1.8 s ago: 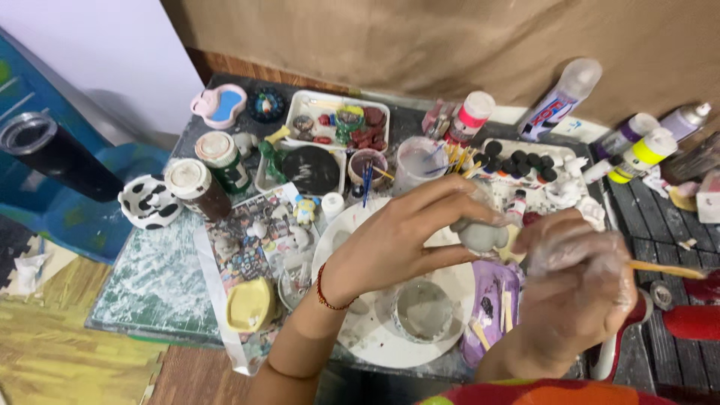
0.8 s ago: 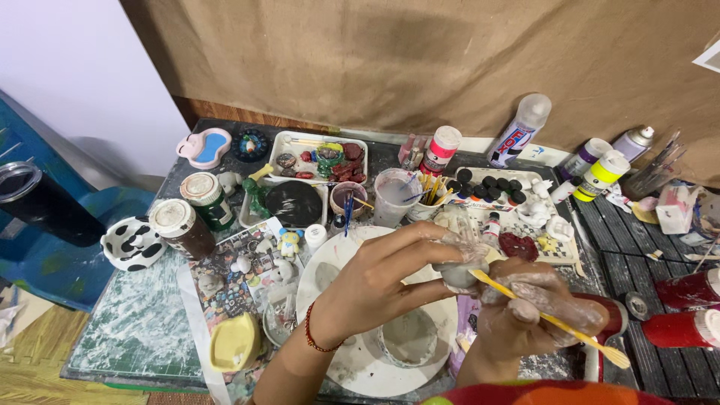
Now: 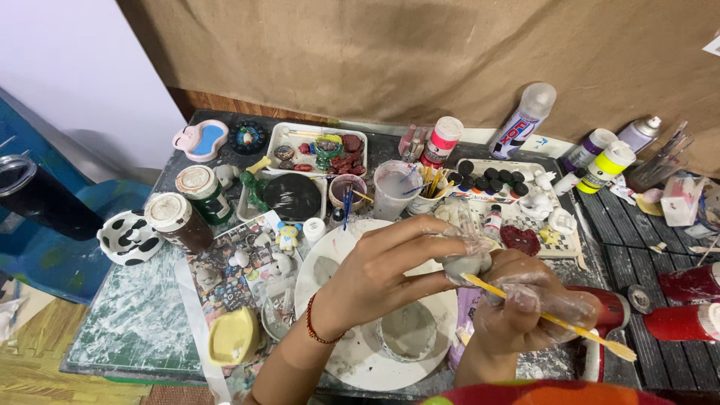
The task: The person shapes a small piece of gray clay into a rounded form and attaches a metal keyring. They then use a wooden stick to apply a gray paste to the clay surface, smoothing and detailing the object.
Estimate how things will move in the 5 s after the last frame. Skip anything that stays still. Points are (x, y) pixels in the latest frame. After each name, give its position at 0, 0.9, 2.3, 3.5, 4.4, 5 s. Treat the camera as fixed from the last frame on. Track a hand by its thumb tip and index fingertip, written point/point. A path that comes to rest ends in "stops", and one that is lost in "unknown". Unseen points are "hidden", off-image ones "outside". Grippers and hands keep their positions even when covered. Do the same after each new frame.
wooden sculpting stick: (548, 316) (534, 316) (542, 312) (550, 303) (548, 304) (541, 298)
right hand: (525, 288)/(563, 291) (505, 292)/(555, 292) (519, 284)/(541, 283) (532, 283)/(555, 282) (528, 285)/(569, 270) (524, 276)/(545, 281)

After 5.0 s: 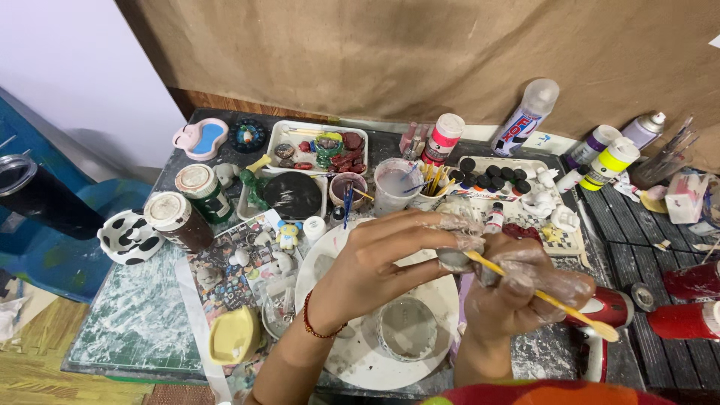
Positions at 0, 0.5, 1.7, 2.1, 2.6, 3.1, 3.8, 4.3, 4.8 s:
wooden sculpting stick: (541, 295) (535, 300) (531, 310) (533, 307) (528, 306) (530, 300) (531, 308) (537, 289) (535, 293)
right hand: (525, 273)/(545, 278) (514, 276)/(552, 275) (508, 279)/(542, 283) (511, 288)/(554, 286) (507, 281)/(545, 280) (507, 275)/(541, 275) (506, 280)/(541, 284) (522, 276)/(532, 274) (527, 281)/(518, 276)

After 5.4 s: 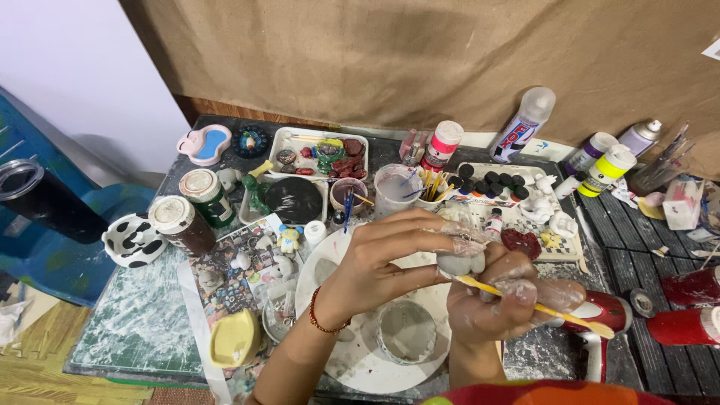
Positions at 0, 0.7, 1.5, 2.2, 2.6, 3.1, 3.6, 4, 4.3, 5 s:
small gray clay figure with metal ring: (460, 262) (454, 252) (454, 253) (454, 253) (454, 255) (454, 253) (453, 253) (457, 259) (457, 261) (451, 242)
wooden sculpting stick: (536, 306) (528, 300) (531, 303) (531, 302) (530, 306) (524, 306) (526, 306) (536, 304) (535, 304) (542, 275)
left hand: (447, 278)/(455, 244) (441, 271)/(451, 234) (440, 273)/(447, 242) (439, 274)/(446, 241) (443, 275)/(451, 241) (440, 274)/(454, 238) (442, 275)/(453, 236) (444, 279)/(457, 240) (443, 281)/(453, 243) (452, 265)/(449, 212)
right hand: (524, 283)/(521, 284) (514, 284)/(543, 278) (513, 273)/(538, 279) (507, 277)/(540, 275) (509, 276)/(533, 280) (503, 280)/(532, 284) (508, 286)/(553, 284) (523, 281)/(551, 274) (531, 291)/(515, 286) (553, 274)/(568, 257)

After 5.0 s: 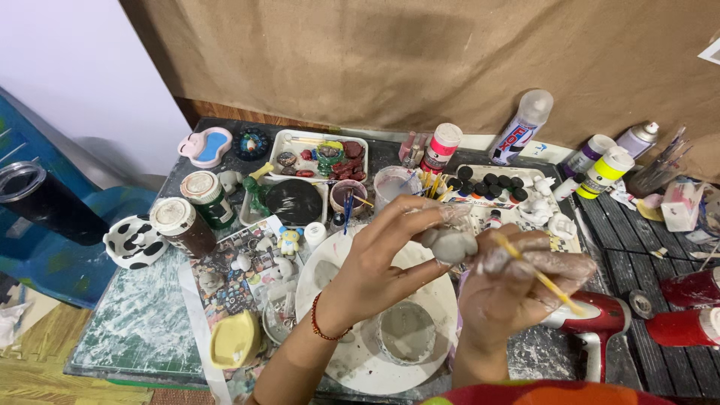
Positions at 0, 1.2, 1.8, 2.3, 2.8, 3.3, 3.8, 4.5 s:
small gray clay figure with metal ring: (449, 243) (494, 237) (456, 240) (443, 248) (444, 248) (446, 250) (445, 254) (445, 255)
wooden sculpting stick: (539, 276) (547, 242) (499, 238) (554, 266) (539, 283) (532, 289) (534, 295) (536, 296)
left hand: (450, 266)/(446, 213) (419, 315)/(411, 291) (453, 278)/(444, 221) (440, 266)/(441, 232) (440, 269)/(438, 232) (442, 268)/(443, 235) (440, 272)/(441, 239) (437, 274)/(438, 239)
right hand: (549, 274)/(564, 257) (517, 247)/(531, 242) (478, 244)/(486, 240) (582, 265)/(536, 233) (529, 280)/(527, 264) (519, 285)/(512, 270) (556, 312)/(501, 271) (555, 315)/(501, 280)

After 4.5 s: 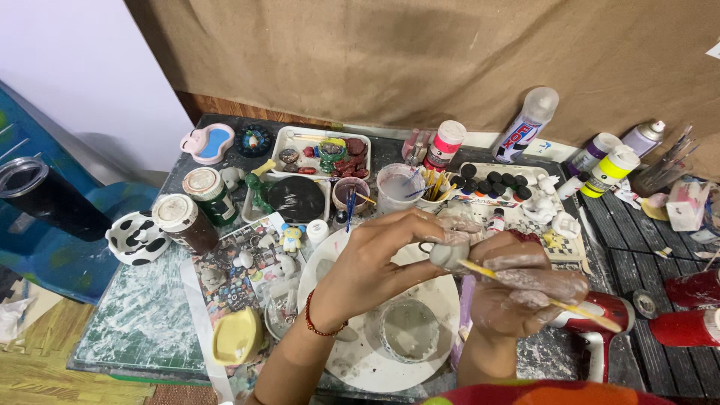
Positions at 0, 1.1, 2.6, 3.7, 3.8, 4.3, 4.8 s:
small gray clay figure with metal ring: (448, 254) (445, 243) (444, 241) (448, 241) (448, 241) (448, 243) (450, 236)
wooden sculpting stick: (539, 296) (532, 303) (517, 296) (514, 286) (521, 288) (517, 289) (511, 285)
left hand: (440, 273)/(441, 238) (438, 266)/(445, 227) (437, 260)/(436, 228) (435, 259)/(454, 222) (435, 259)/(453, 222) (440, 259)/(455, 226) (439, 254)/(450, 217)
right hand: (558, 314)/(503, 279) (527, 310)/(512, 274) (504, 302)/(494, 278) (500, 280)/(512, 269) (500, 282)/(510, 270) (498, 281)/(519, 274) (493, 277)/(511, 272)

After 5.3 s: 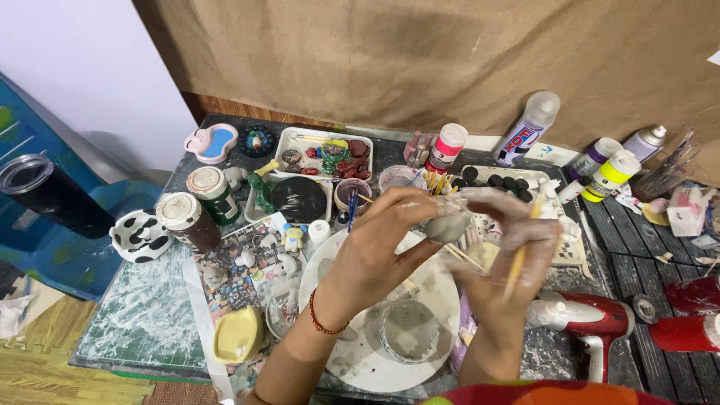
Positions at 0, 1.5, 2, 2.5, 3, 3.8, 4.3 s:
small gray clay figure with metal ring: (447, 226) (452, 231) (448, 232) (447, 238) stops
wooden sculpting stick: (521, 250) (508, 283) (501, 292) (513, 282) (507, 292) (519, 290) (514, 275)
left hand: (441, 247)/(437, 211) (438, 246)/(429, 226) (432, 245)/(422, 225) (435, 255)/(422, 234) (425, 251)/(416, 229) (435, 257)/(427, 232) (429, 253)/(425, 230)
right hand: (452, 253)/(508, 236) (491, 264)/(521, 257) (477, 273)/(502, 265) (493, 263)/(520, 259) (477, 277)/(503, 268) (494, 272)/(519, 270) (503, 269)/(517, 264)

